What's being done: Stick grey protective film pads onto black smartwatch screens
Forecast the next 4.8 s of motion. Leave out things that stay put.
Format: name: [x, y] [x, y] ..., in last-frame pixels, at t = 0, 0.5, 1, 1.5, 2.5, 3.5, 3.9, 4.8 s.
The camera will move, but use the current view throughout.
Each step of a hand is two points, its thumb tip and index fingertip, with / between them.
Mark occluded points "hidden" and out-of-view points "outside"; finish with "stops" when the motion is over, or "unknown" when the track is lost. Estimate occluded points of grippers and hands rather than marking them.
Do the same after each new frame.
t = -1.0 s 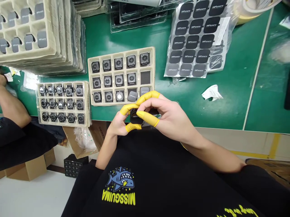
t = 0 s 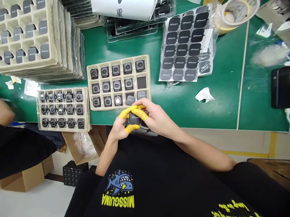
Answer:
black smartwatch: [135, 118] [140, 82] stops
black smartwatch: [129, 84] [129, 84] [128, 82] [137, 106] [142, 123] [140, 120] [137, 116] [139, 122]
small white wiping cloth: [205, 95] [205, 95] [205, 95] [205, 95] [205, 95] [205, 95] [205, 95] [141, 117]
clear backing sheet with grey film pads: [146, 128] [140, 125] [139, 122] [134, 123] [147, 132] [148, 132] [147, 130] [155, 141]
left hand: [137, 129]/[135, 108] [125, 125]/[124, 108] [125, 121]/[124, 108] [133, 122]/[128, 107] [142, 136]/[139, 114] [135, 129]/[127, 112] [133, 129]/[126, 111] [144, 139]/[140, 113]
right hand: [133, 113]/[132, 110] [140, 79]/[138, 79] [127, 84]/[127, 83] [133, 107]/[131, 103] [141, 120]/[143, 122] [285, 37]/outside [222, 79]/[226, 75] [150, 122]/[139, 123]

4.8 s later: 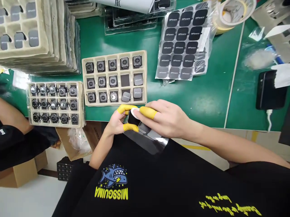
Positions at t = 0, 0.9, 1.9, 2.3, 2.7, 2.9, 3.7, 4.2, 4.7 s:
black smartwatch: [133, 118] [131, 118] [130, 118] [129, 119] [130, 115] [129, 115] [123, 117] [129, 116] [128, 116]
small white wiping cloth: [135, 113] [135, 114] [135, 111] [124, 116] [127, 122] [133, 110] [187, 88] [197, 98] [201, 93]
clear backing sheet with grey film pads: [148, 137] [146, 140] [149, 136] [149, 142] [147, 144] [145, 133] [144, 128] [150, 126] [151, 127]
left hand: [137, 135]/[135, 110] [134, 134]/[135, 110] [131, 138]/[132, 108] [133, 137]/[133, 112] [132, 134]/[133, 110] [130, 133]/[128, 107] [124, 138]/[123, 109] [129, 138]/[128, 108] [128, 134]/[129, 108]
right hand: [144, 118]/[134, 119] [140, 118]/[132, 123] [144, 112]/[135, 111] [132, 118]/[128, 118] [134, 122]/[133, 123] [139, 108]/[138, 111] [189, 91]/[187, 88] [183, 100]/[181, 90] [197, 99]/[198, 96]

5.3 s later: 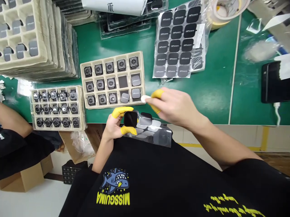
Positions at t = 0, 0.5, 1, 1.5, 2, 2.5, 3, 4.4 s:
black smartwatch: [130, 119] [132, 118] [131, 117] [133, 116] [132, 117] [131, 117] [130, 117] [123, 83]
small white wiping cloth: [145, 99] [189, 93] stops
clear backing sheet with grey film pads: [152, 130] [152, 125] [150, 128] [148, 125] [146, 128] [145, 128] [144, 128] [130, 125]
left hand: [133, 139]/[130, 110] [135, 140]/[133, 110] [133, 136]/[131, 109] [134, 137]/[133, 108] [133, 136]/[132, 108] [134, 135]/[131, 109] [134, 136]/[131, 109] [122, 124]/[110, 99]
right hand: [152, 100]/[148, 101] [176, 101]/[171, 98] [149, 117]/[149, 120] [136, 114]/[142, 116] [133, 114]/[138, 116] [134, 113]/[137, 117] [133, 113]/[137, 117] [122, 81]/[123, 84]

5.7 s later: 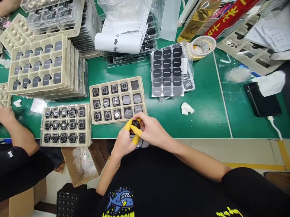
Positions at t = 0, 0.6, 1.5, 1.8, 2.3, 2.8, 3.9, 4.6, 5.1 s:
black smartwatch: [135, 126] [136, 134] [135, 130] [134, 129] [147, 130] [141, 134] [134, 132] [137, 134] [126, 133]
small white wiping cloth: [187, 108] [187, 108] [187, 108] [187, 108] [164, 128] [141, 129] [140, 131] [138, 140] [146, 133]
clear backing sheet with grey film pads: [141, 142] [149, 147] [145, 144] [145, 144] [162, 148] [155, 154] [149, 150] [151, 157] [146, 149]
left hand: [138, 134]/[136, 126] [140, 146]/[137, 125] [138, 137]/[129, 123] [137, 139]/[128, 124] [148, 144]/[143, 122] [144, 149]/[141, 126] [139, 147]/[135, 124] [139, 151]/[139, 128] [132, 149]/[129, 125]
right hand: [135, 130]/[133, 123] [136, 130]/[140, 130] [249, 62]/[257, 58] [207, 89]/[209, 87] [170, 129]/[161, 125] [150, 136]/[142, 133] [149, 133]/[141, 133] [145, 143]/[139, 141] [153, 134]/[144, 136]

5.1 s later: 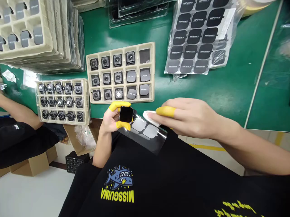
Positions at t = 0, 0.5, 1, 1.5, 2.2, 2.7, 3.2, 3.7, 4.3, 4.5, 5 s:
black smartwatch: [126, 115] [135, 117] [132, 114] [126, 116] [135, 121] [141, 125] [134, 120] [134, 125] [139, 126] [137, 127] [125, 122]
small white wiping cloth: [150, 116] [136, 124] [137, 121] [187, 85] [192, 90] stops
clear backing sheet with grey film pads: [147, 133] [149, 142] [146, 136] [144, 128] [152, 121] [155, 121] [152, 133] [150, 136] [150, 127] [150, 131] [140, 124]
left hand: [130, 132]/[130, 106] [136, 136]/[139, 110] [134, 133]/[135, 108] [132, 133]/[128, 108] [138, 139]/[139, 112] [145, 143]/[147, 118] [135, 139]/[136, 113] [137, 146]/[138, 117] [145, 144]/[143, 118] [142, 147]/[139, 120] [131, 137]/[126, 115]
right hand: [157, 118]/[146, 119] [143, 127]/[136, 126] [148, 121]/[138, 121] [185, 90]/[189, 90] [149, 113]/[147, 104] [150, 105]/[146, 104] [156, 107]/[146, 112] [153, 115]/[149, 117] [151, 113]/[142, 114] [151, 116]/[144, 118] [155, 117]/[152, 117]

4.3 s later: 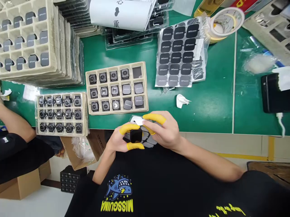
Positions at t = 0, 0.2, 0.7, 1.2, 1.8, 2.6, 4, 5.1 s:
black smartwatch: [136, 136] [134, 137] [123, 133] [132, 126] stops
clear backing sheet with grey film pads: [146, 136] [147, 141] [137, 134] [141, 139] [141, 138] [142, 139] [140, 139] [138, 145]
left hand: [143, 154]/[140, 128] [140, 157]/[136, 130] [130, 147]/[124, 125] [134, 144]/[134, 118] [137, 146]/[137, 118] [137, 146]/[136, 117] [134, 144]/[133, 117] [135, 140]/[135, 118]
right hand: [147, 122]/[138, 124] [147, 126]/[140, 128] [150, 127]/[148, 127] [137, 123]/[138, 128] [136, 124]/[138, 128] [135, 125]/[139, 127] [137, 124]/[135, 116] [128, 129]/[131, 118]

